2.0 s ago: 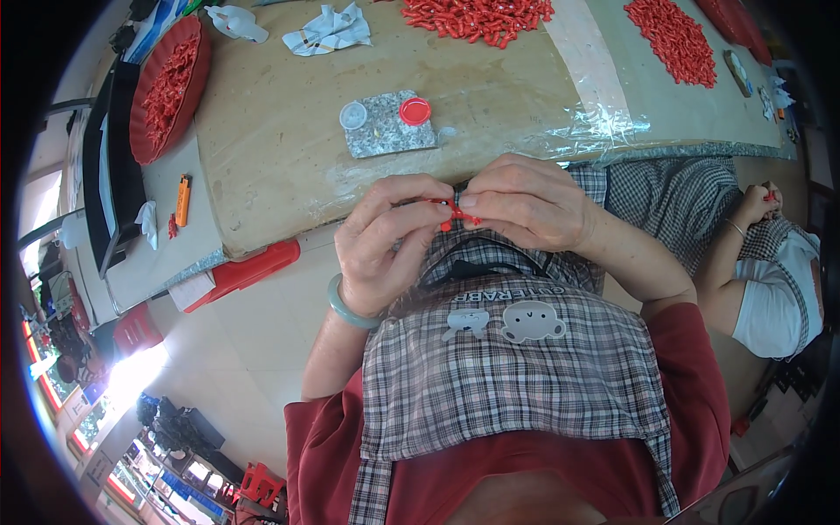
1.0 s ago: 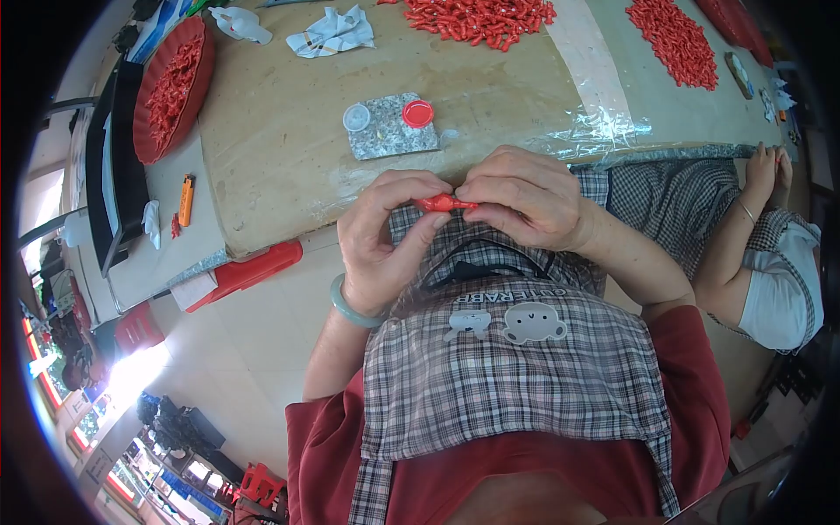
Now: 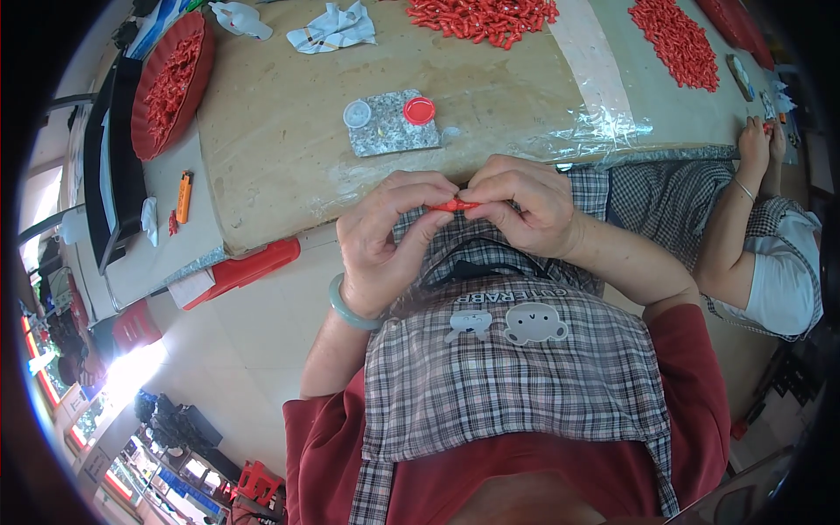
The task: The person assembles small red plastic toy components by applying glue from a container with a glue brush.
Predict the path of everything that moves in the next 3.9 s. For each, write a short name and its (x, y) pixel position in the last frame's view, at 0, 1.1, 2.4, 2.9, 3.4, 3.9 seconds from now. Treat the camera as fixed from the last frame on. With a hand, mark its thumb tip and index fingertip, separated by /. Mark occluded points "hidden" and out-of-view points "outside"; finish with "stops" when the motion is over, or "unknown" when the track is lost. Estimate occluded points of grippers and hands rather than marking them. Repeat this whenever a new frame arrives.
red plastic toy torso: (448, 206) (448, 206) (414, 176) (412, 177) (435, 182) (439, 193)
small red plastic toy limb: (467, 205) (466, 206) hidden (430, 171) (460, 181) (462, 190)
left hand: (450, 213)/(443, 197) (447, 211)/(442, 196) (395, 182)/(420, 155) (383, 177)/(425, 149) (446, 197)/(427, 158) (447, 207)/(438, 184)
right hand: (464, 216)/(469, 197) (462, 214)/(466, 198) (477, 183)/(477, 158) (477, 177)/(477, 163) (465, 199)/(456, 164) (466, 197)/(465, 183)

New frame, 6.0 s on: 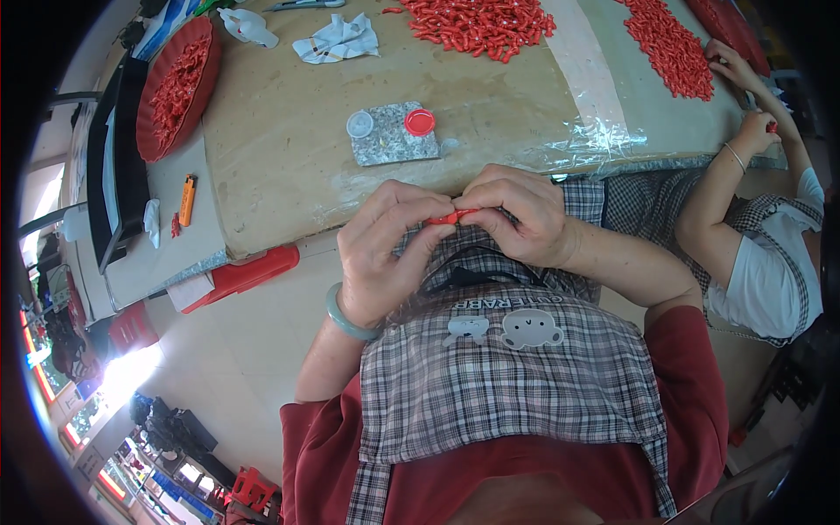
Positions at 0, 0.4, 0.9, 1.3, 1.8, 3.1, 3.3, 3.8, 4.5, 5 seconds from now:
red plastic toy torso: (448, 219) (445, 215) (440, 205) (440, 203) (440, 202) (430, 196) (405, 193) (392, 192) (402, 197) (403, 200)
small red plastic toy limb: (466, 213) (466, 210) (464, 205) (464, 204) (466, 201) (451, 199) (457, 186) (448, 150) (437, 117) (440, 119)
left hand: (446, 226)/(445, 207) (447, 224)/(444, 205) (450, 219)/(443, 187) (453, 219)/(440, 173) (439, 219)/(437, 178) (426, 205)/(428, 184) (404, 203)/(410, 181) (391, 201)/(395, 174) (404, 209)/(404, 186) (405, 214)/(404, 187)
right hand: (459, 219)/(463, 203) (461, 219)/(463, 202) (465, 216)/(464, 198) (463, 214)/(463, 194) (464, 210)/(462, 191) (461, 204)/(455, 192) (464, 188)/(455, 183) (460, 143)/(450, 147) (437, 113)/(455, 115) (441, 112)/(459, 105)

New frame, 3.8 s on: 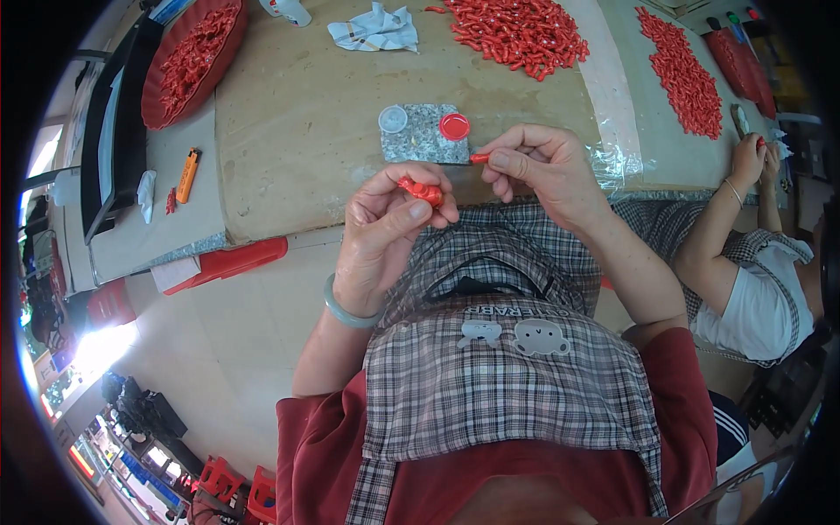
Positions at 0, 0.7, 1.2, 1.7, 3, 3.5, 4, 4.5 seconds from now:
red plastic toy torso: (424, 193) (431, 199) (431, 202) (433, 201) hidden (471, 208) (477, 218) (477, 215)
small red plastic toy limb: (479, 157) (471, 123) (472, 125) (479, 126) (485, 206) (490, 214) stops
left hand: (421, 202)/(428, 174) (432, 211)/(434, 188) stops
right hand: (494, 152)/(481, 155) (472, 119)/(488, 124) (475, 118)/(492, 115) (486, 114)/(505, 105) (498, 211)/(497, 197) (499, 225)/(507, 208) (497, 227)/(503, 208) (489, 224)/(497, 208)

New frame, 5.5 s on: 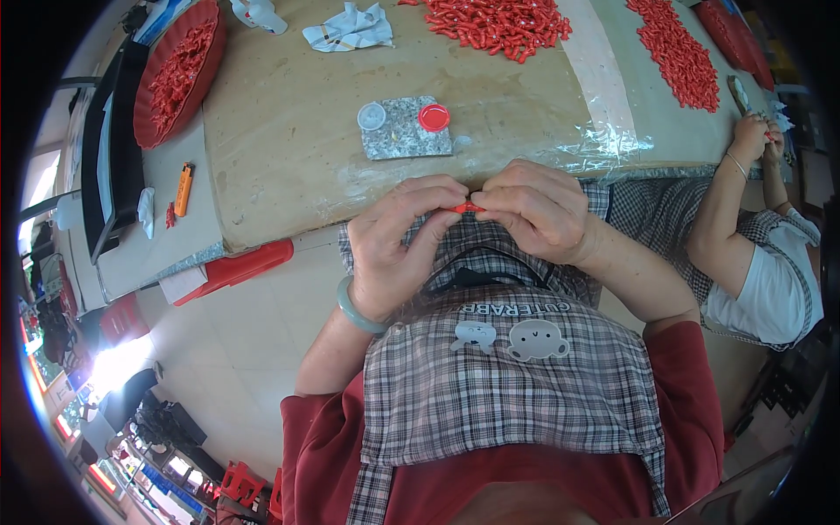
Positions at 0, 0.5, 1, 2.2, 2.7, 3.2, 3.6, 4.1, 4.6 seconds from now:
red plastic toy torso: (463, 207) (462, 206) (461, 206) (446, 202) (450, 187) (428, 173) hidden hidden hidden
small red plastic toy limb: (478, 209) (478, 207) (477, 207) (469, 198) (474, 183) (458, 169) hidden hidden hidden
left hand: (453, 212)/(453, 197) (453, 212)/(453, 197) (452, 212)/(451, 197) (447, 219)/(439, 193) (450, 203)/(444, 170) (429, 192)/(417, 153) (174, 84)/(155, 65) outside outside
right hand: (474, 216)/(482, 197) (474, 214)/(480, 195) (474, 213)/(478, 196) (480, 209)/(475, 176) (477, 200)/(473, 180) (465, 186)/(460, 165) (510, 142)/(505, 129) (543, 38)/(545, 30) outside

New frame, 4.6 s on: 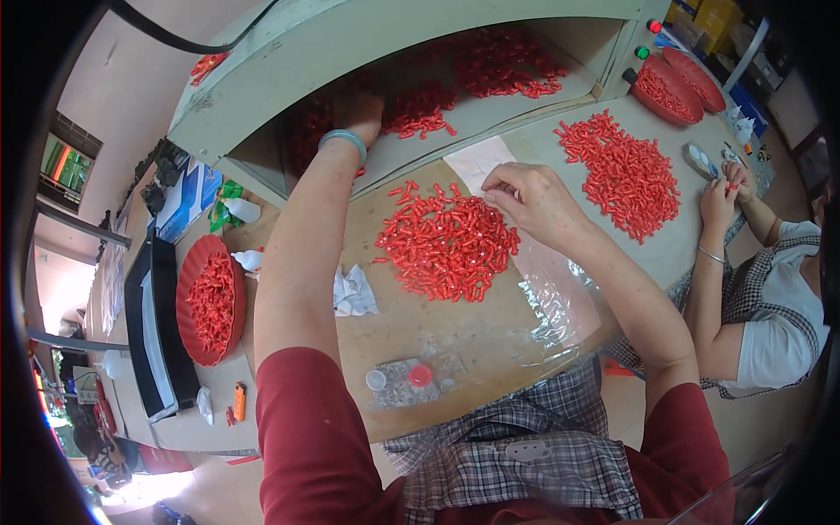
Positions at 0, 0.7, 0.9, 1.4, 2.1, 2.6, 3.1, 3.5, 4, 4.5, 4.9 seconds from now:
red plastic toy torso: hidden hidden hidden (425, 302) (432, 424) (427, 427) (416, 427) (410, 429) (409, 435) (408, 442) (412, 434)
small red plastic toy limb: hidden (451, 124) (461, 129) (489, 257) (459, 398) (450, 413) (448, 406) (457, 385) (453, 378) (447, 378) (445, 373)
left hand: (369, 105)/(371, 106) (373, 84)/(379, 74) (383, 77)/(382, 71) (416, 257)/(439, 237) (458, 401)/(456, 388) (445, 413)/(442, 403) (436, 431)/(427, 394) (418, 438)/(415, 380) (416, 431)/(415, 390) (426, 443)/(410, 416) (430, 433)/(410, 411)
right hand: (494, 195)/(492, 188) (459, 130)/(464, 123) (465, 130)/(469, 124) (497, 259)/(485, 247) (475, 397)/(459, 390) (460, 413)/(453, 407) (461, 404)/(453, 400) (467, 382)/(460, 378) (463, 377)/(456, 371) (458, 376)/(451, 372) (456, 373)/(449, 367)

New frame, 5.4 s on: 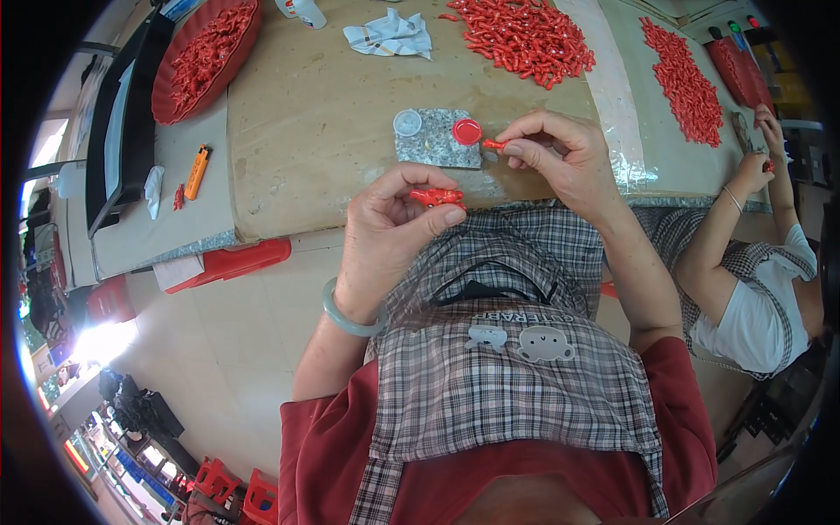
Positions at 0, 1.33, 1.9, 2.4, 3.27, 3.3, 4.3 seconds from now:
red plastic toy torso: (438, 197) (234, 44) (201, 127) (190, 144) (175, 172) stops
small red plastic toy limb: (493, 144) (532, 115) (545, 104) (527, 105) (514, 121) stops
left hand: (459, 213)/(451, 182) (257, 52)/(251, 45) (236, 118)/(236, 113) (161, 195)/(152, 184) outside outside outside
right hand: (508, 146)/(500, 139) (542, 118)/(538, 113) (555, 106)/(550, 101) (536, 109)/(532, 104) (531, 128)/(529, 120) (530, 128)/(528, 122) (527, 135)/(526, 126)

